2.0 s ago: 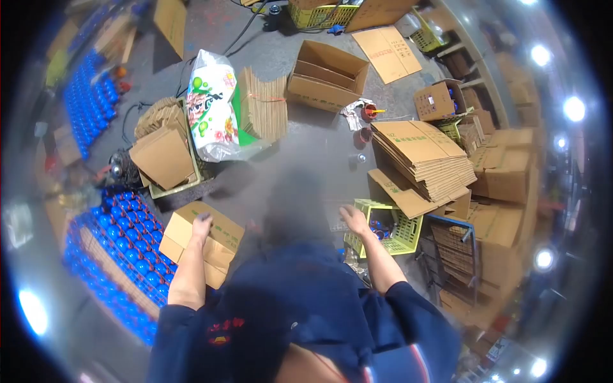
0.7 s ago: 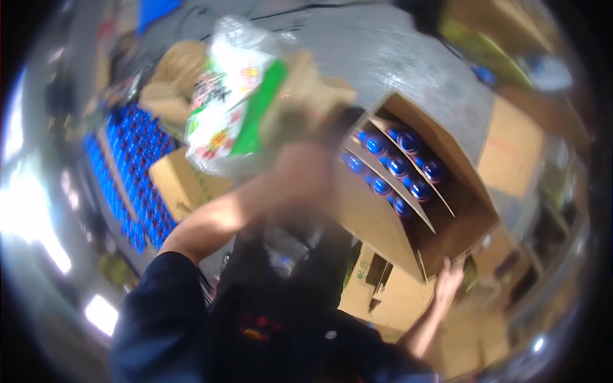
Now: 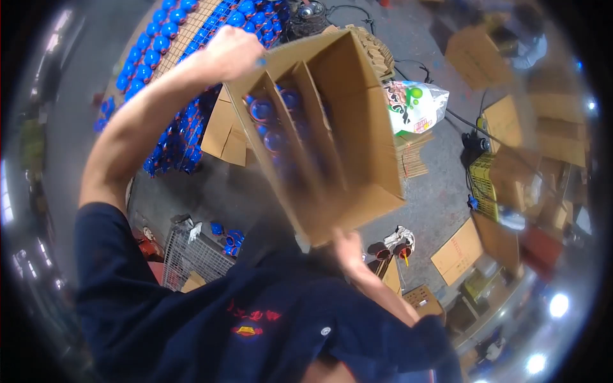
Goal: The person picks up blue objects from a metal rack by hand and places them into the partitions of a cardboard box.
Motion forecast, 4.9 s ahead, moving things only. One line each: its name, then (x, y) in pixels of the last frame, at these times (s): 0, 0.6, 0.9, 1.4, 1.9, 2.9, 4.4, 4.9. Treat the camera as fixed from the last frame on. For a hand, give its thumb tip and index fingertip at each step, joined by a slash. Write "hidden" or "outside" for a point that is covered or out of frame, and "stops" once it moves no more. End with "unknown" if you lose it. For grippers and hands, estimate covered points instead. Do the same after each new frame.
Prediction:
open cardboard box with partitions and blue parts: (316, 134) (224, 117) (233, 117) stops
flattened carton with red print: (457, 251) (457, 251) (457, 251) (457, 251) (457, 251) (450, 244) (499, 248) (499, 248)
flattened cartons with blue print: (498, 244) (498, 244) (498, 244) (498, 244) (498, 244) (504, 226) (514, 261) (514, 261)
left hand: (259, 62)/(245, 59) (190, 68)/(192, 60) (234, 125)/(222, 108) (420, 196)/(423, 186) (511, 243)/(519, 242) (520, 220)/(522, 217) (499, 265)/(502, 262) (496, 261)/(496, 259)
right hand: (333, 230)/(332, 237) (180, 206)/(176, 212) (384, 224)/(379, 220) (416, 282)/(411, 280) (434, 276)/(430, 274) (434, 260)/(429, 260) (490, 268)/(490, 269) (484, 263)/(482, 264)

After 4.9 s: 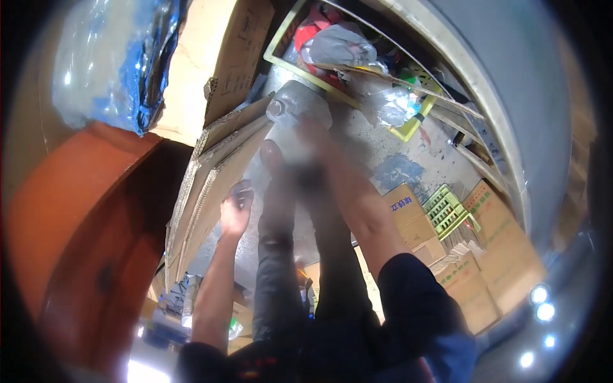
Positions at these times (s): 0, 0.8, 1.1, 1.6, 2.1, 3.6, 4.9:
translucent plastic jug with dark cap: (299, 113) (325, 198) (327, 192) (347, 142) (364, 73) (312, 56) (312, 69)
left hand: (249, 193)/(246, 184) (315, 211)/(295, 199) (271, 168)/(273, 174) (279, 90)/(277, 83) (335, 68)/(335, 64) (298, 239)/(286, 232) (204, 122)/(195, 80)
right hand: (294, 128)/(300, 121) (313, 226)/(322, 219) (325, 217)/(337, 203) (370, 227)/(381, 214) (419, 140)/(418, 131) (319, 59)/(327, 35) (264, 68)/(258, 72)

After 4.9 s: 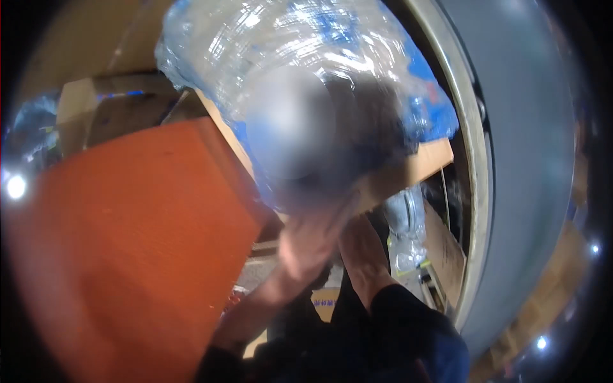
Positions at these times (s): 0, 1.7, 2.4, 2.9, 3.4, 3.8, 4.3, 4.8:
flattened carton with red print: hidden (233, 233) (224, 286) stops
flattened cartons with blue print: hidden (219, 231) (173, 244) hidden hidden hidden hidden hidden
red paint cup with yellow brush: (235, 301) (235, 301) (235, 301) (235, 301) (235, 301) (235, 301) (242, 292) (240, 317)
dark red paint cup: (228, 310) (228, 310) (228, 310) (228, 310) (228, 310) (228, 310) (228, 310) (222, 299)
left hand: (329, 227)/(351, 196) (297, 319)/(284, 307) (305, 357)/(306, 353) (247, 351)/(248, 345) (268, 348)/(271, 344) (255, 305)/(259, 302) (253, 282)/(257, 280) (252, 312)/(255, 309)
right hand: (351, 160)/(345, 159) (320, 207)/(333, 181) (286, 300)/(288, 288) (189, 292)/(190, 284) (206, 321)/(208, 317) (223, 293)/(223, 289) (213, 295)/(212, 291) (220, 291)/(220, 286)

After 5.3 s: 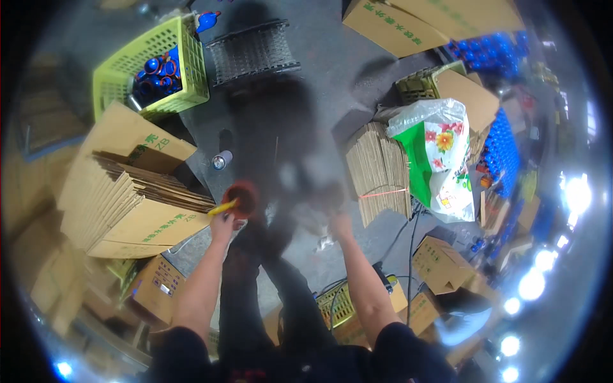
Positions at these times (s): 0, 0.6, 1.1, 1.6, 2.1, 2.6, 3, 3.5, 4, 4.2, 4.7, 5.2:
red paint cup with yellow brush: (241, 199) (329, 48) (283, 15) (280, 19) stops
dark red paint cup: (328, 199) (363, 47) (317, 8) (305, 8) stops
stained white rag: (316, 222) (365, 103) (330, 51) (359, 51) outside outside stops
spray can: (222, 160) (222, 160) (222, 160) (222, 160) (225, 169) (221, 94) (243, 17) (247, 31) stops
small woven folding stool: (251, 55) (251, 55) (251, 55) (251, 55) (251, 55) (251, 55) (251, 55) (256, 54) (259, 55) (273, 24) outside outside
left hand: (231, 214)/(230, 209) (322, 66)/(320, 65) (286, 22)/(286, 25) (331, 35)/(324, 38) (227, 172)/(212, 184) (221, 99)/(206, 100) (246, 18)/(238, 9) (267, 46)/(252, 42) (244, 63)/(233, 65) (265, 47)/(251, 49) outside outside
right hand: (328, 210)/(331, 216) (373, 68)/(378, 77) (321, 23)/(327, 31) (352, 46)/(351, 44) outside (372, 105)/(363, 100) (372, 96)/(369, 92) (369, 98)/(366, 95) (351, 115)/(352, 114) (353, 109)/(355, 110) (364, 79)/(364, 80) (329, 83)/(330, 83)

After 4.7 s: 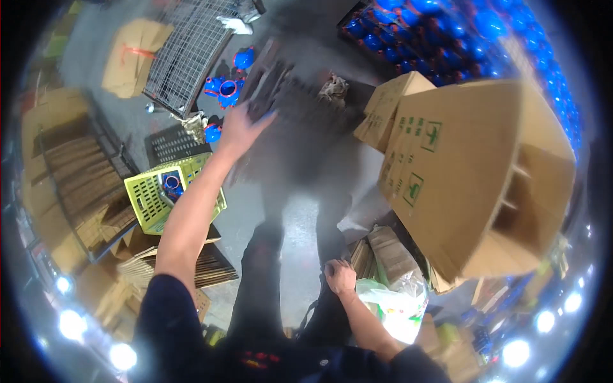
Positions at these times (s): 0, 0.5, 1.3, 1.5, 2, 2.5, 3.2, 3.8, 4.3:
open cardboard box with partitions and blue parts: (474, 177) (474, 177) (474, 177) (474, 177) (492, 167) (495, 167) (502, 209) (497, 221) (506, 195)
small woven folding stool: (283, 124) (296, 52) (304, 39) stops
left hand: (271, 115)/(260, 107) (297, 34)/(286, 25) (226, 206)/(229, 195) (301, 152)/(304, 134) (521, 106)/(526, 77) (530, 119)/(524, 105) (543, 167)/(541, 161) (534, 165)/(532, 163) (534, 148)/(533, 145)
right hand: (328, 268)/(329, 265) (296, 271)/(298, 269) (364, 236)/(359, 234) (448, 260)/(438, 250) (502, 227)/(489, 237) (478, 239)/(471, 240) (485, 266)/(475, 269) (478, 273)/(473, 276) (497, 249)/(484, 256)

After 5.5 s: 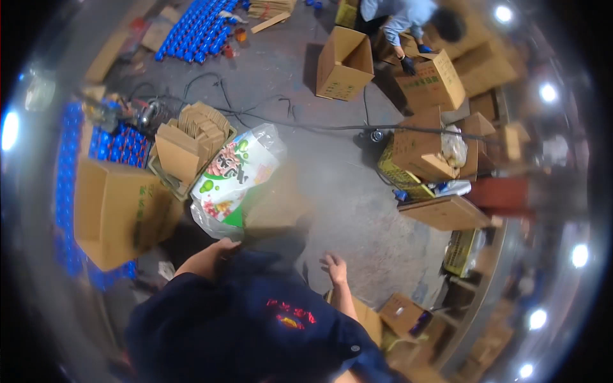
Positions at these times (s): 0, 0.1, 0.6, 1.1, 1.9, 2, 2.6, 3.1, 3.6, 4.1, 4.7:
left hand: (243, 243)/(236, 248) (257, 237)/(246, 245) (292, 177)/(284, 178) (293, 189)/(290, 191) (179, 107)/(183, 109) (177, 114)/(180, 115) (131, 80)/(136, 82) (97, 83)/(101, 85) (85, 71)/(88, 73) (86, 64)/(90, 66) (81, 70)/(84, 72)
right hand: (327, 258)/(326, 255) (344, 267)/(342, 264) (392, 191)/(390, 194) (331, 69)/(327, 70) (226, 26)/(226, 29) (220, 31)/(221, 32) (127, 29)/(127, 32) (90, 44)/(91, 46) unknown

